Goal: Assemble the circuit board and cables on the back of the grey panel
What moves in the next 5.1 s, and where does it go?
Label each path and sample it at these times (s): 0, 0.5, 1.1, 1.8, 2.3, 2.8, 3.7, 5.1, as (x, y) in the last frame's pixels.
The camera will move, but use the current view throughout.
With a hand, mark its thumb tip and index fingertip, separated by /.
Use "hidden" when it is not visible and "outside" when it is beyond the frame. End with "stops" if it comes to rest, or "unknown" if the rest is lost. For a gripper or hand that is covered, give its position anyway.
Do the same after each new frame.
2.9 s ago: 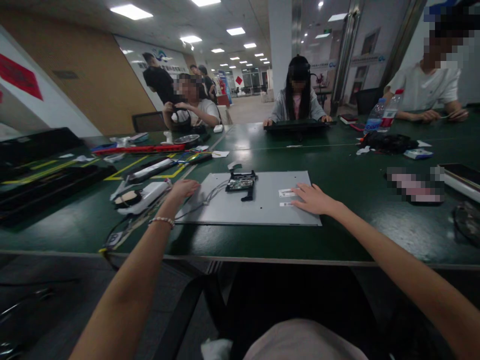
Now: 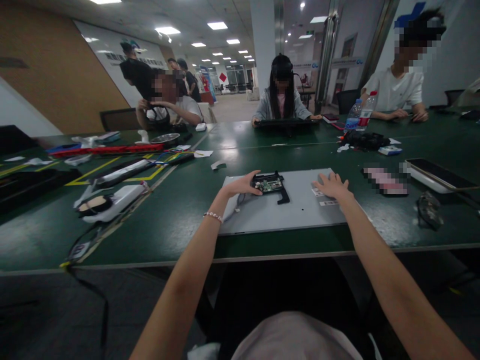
circuit board in black bracket: (269, 185) (279, 190) (281, 192) stops
strip of pale tape: (218, 164) (218, 164) (218, 164) (218, 164) hidden hidden (266, 176) (260, 172)
left hand: (262, 194)/(261, 170) (271, 200)/(271, 175) (274, 204)/(273, 178) (210, 165)/(204, 163) unknown
right hand: (314, 181)/(321, 175) (314, 181)/(321, 175) (314, 181)/(322, 176) (315, 185)/(323, 177) (317, 188)/(321, 179) (317, 186)/(321, 176) (276, 185)/(270, 187) (290, 181)/(285, 182)

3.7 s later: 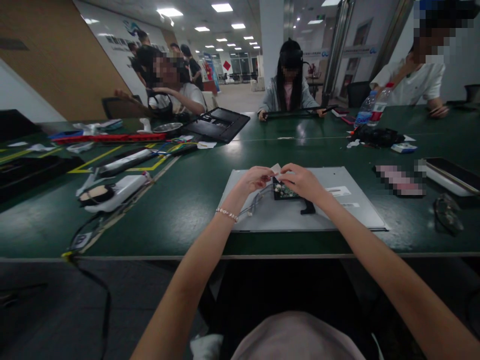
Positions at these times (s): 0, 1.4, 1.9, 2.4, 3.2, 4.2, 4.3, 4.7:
strip of pale tape: (275, 170) (269, 166) (262, 183) (260, 191) (260, 196) stops
left hand: (276, 174)/(272, 175) (267, 167)/(263, 173) (259, 182)/(253, 184) (260, 191)/(249, 191) (257, 197)/(248, 192) (253, 195)/(258, 194) (254, 196)/(257, 195) (257, 196)/(257, 194)
right hand: (284, 180)/(276, 182) (296, 177)/(291, 177) (284, 186)/(271, 177) (275, 198)/(266, 201) unknown

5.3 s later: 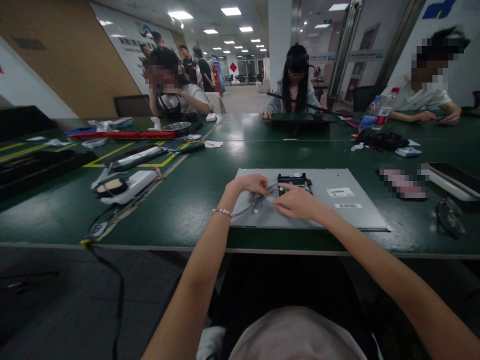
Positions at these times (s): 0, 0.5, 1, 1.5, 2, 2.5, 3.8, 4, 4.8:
grey panel: (299, 197) (299, 197) (299, 197) (299, 197) (299, 197) (299, 196) (257, 188) (253, 186) (232, 184)
strip of pale tape: (269, 197) (268, 195) (263, 189) stops
left hand: (267, 197)/(263, 192) (269, 196)/(263, 192) (264, 169)/(260, 172) (254, 168)/(253, 169) (295, 183)/(289, 180) (346, 232)/(343, 217) (287, 212)/(287, 201) (282, 211)/(282, 200) (254, 205)/(252, 194)
right hand: (278, 204)/(273, 207) (329, 176)/(329, 167) unknown

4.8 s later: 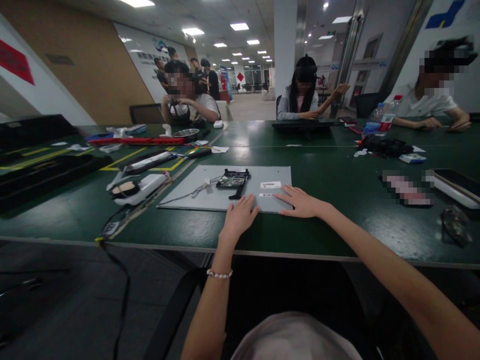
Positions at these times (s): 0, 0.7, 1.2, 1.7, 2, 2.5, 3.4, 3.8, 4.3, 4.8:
grey panel: (237, 187) (228, 185) (226, 185) (226, 185) (226, 185) (226, 185) (226, 185) (230, 188) (240, 189) (249, 191)
circuit board in black bracket: (233, 181) (225, 176) (221, 171) (228, 169) stops
strip of pale tape: (208, 185) (208, 185) (208, 185) (214, 165) (216, 156) (219, 148) (238, 162) stops
left hand: (257, 208)/(256, 197) (236, 191)/(235, 185) (234, 180)/(229, 171) (219, 178)/(217, 169) (193, 176)/(194, 178) (222, 158)/(226, 155) (184, 174)/(179, 171) (182, 183)/(181, 183) unknown
right hand: (280, 214)/(275, 194) (266, 209)/(263, 192) (266, 209)/(263, 191) unknown

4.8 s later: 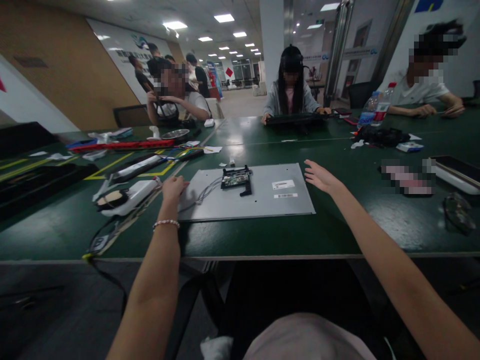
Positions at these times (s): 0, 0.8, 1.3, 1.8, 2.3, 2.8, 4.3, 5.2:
grey panel: (246, 191) (256, 192) (274, 196) (287, 195) (298, 197) (304, 197) (297, 194) (297, 194)
circuit board in black bracket: (236, 179) (236, 179) (236, 179) (236, 179) (236, 179) (236, 179) (288, 180) (296, 186)
left hand: (183, 178)/(187, 181) (193, 177)/(195, 178) (206, 177)/(208, 176) (214, 177)/(216, 175) (224, 177)/(229, 173) (222, 169)/(233, 172) (275, 173)/(263, 167) (288, 196)/(286, 170)
right hand: (305, 161)/(306, 160) (318, 156)/(318, 158) (327, 159)/(326, 159) (335, 158)/(335, 158) (335, 163)/(343, 159) (335, 170)/(342, 164) (322, 174)/(332, 171) (307, 174)/(301, 167)

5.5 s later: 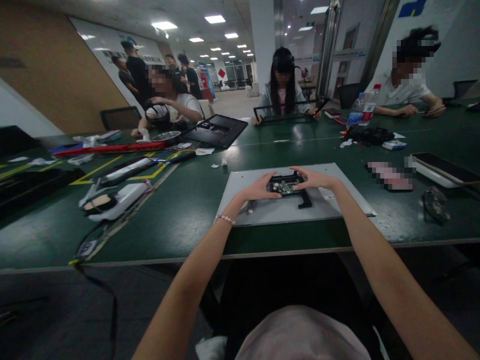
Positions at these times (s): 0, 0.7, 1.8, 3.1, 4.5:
circuit board in black bracket: (286, 185) (284, 180) (283, 175) (286, 187) (287, 188)
strip of pale tape: (224, 162) (224, 162) (223, 158) (261, 179) hidden
left hand: (280, 198)/(278, 171) (220, 166)/(217, 164) (221, 163)/(224, 164) (261, 184)/(265, 185) (275, 178)/(277, 175)
right hand: (294, 189)/(289, 168) (298, 191)/(291, 171) (296, 191)/(290, 172) (292, 176)/(286, 173) (282, 177)/(276, 177)

